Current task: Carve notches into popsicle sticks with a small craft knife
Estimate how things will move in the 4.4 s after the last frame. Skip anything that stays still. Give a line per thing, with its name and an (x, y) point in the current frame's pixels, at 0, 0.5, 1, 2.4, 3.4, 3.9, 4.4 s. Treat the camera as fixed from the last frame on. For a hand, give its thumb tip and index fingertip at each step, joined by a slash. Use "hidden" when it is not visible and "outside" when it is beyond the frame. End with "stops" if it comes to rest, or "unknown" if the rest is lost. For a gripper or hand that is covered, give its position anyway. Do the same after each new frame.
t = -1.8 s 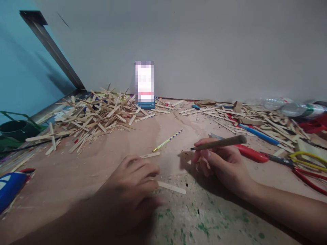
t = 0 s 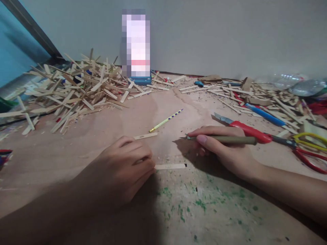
wooden-handled craft knife: (221, 140) (211, 147) (199, 138) (178, 166) hidden hidden (187, 161)
pencil-marked popsicle stick: (169, 167) (170, 173) (167, 177) (166, 170) (168, 168) stops
left hand: (150, 162)/(150, 172) (159, 179)/(156, 184) (142, 181)/(149, 182) (164, 214)/(169, 189) (172, 225)/(171, 181) (171, 225)/(173, 179) (170, 227)/(172, 180)
right hand: (190, 135)/(187, 138) (185, 149)/(187, 144) (198, 142)/(186, 134) (187, 171)/(168, 166) unknown

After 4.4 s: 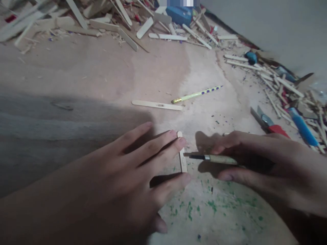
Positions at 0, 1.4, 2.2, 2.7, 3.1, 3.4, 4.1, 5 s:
wooden-handled craft knife: (217, 159) (208, 161) (207, 164) (207, 164) (207, 163) (209, 165) (208, 166) (203, 165)
left hand: (172, 221)/(187, 173) (176, 218)/(187, 172) (173, 220)/(186, 171) (174, 219)/(186, 171) (175, 218)/(185, 171) (173, 223)/(184, 173) (168, 222)/(183, 176) (166, 214)/(182, 174)
right hand: (213, 169)/(203, 159) (216, 164)/(197, 153) (228, 169)/(207, 167) unknown

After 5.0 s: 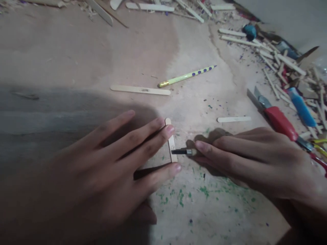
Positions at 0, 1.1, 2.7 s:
wooden-handled craft knife: (195, 152) (193, 154) (200, 161)
pencil-marked popsicle stick: (172, 145) (172, 145) (154, 167)
left hand: (156, 203)/(174, 163) (158, 207)/(176, 164) (129, 158)/(153, 154)
right hand: (202, 152)/(196, 147) (196, 157)/(189, 146) (211, 163)/(193, 155)

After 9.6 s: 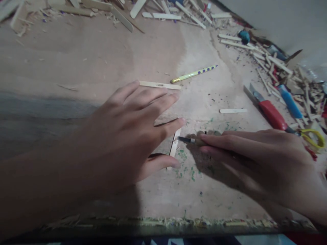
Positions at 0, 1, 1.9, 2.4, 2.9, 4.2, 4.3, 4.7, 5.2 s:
wooden-handled craft knife: (200, 142) (200, 142) (201, 138) (200, 135) (199, 134) (200, 134) (201, 134) (199, 135) (197, 136)
left hand: (177, 158)/(183, 121) (179, 159)/(181, 125) (175, 154)/(183, 122) (180, 155)/(182, 121) (184, 150)/(180, 123) (174, 159)/(180, 120) (176, 161)/(181, 122) (179, 155)/(185, 121) (177, 158)/(184, 121)
right hand: (203, 148)/(195, 150) (204, 151)/(209, 163) (202, 142)/(194, 135) (202, 140)/(193, 136) (202, 140)/(195, 134) unknown

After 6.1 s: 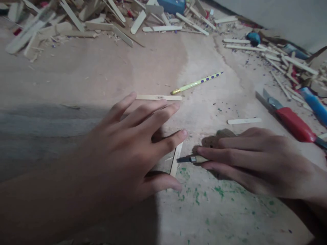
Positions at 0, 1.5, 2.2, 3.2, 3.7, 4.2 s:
wooden-handled craft knife: (201, 159) (201, 155) (201, 151) (198, 157) (200, 151) (197, 163)
right hand: (204, 165)/(193, 157) (199, 162)/(193, 152) (203, 159)/(196, 149) (203, 163)/(194, 153) (200, 159)/(193, 150) (202, 167)/(191, 156)

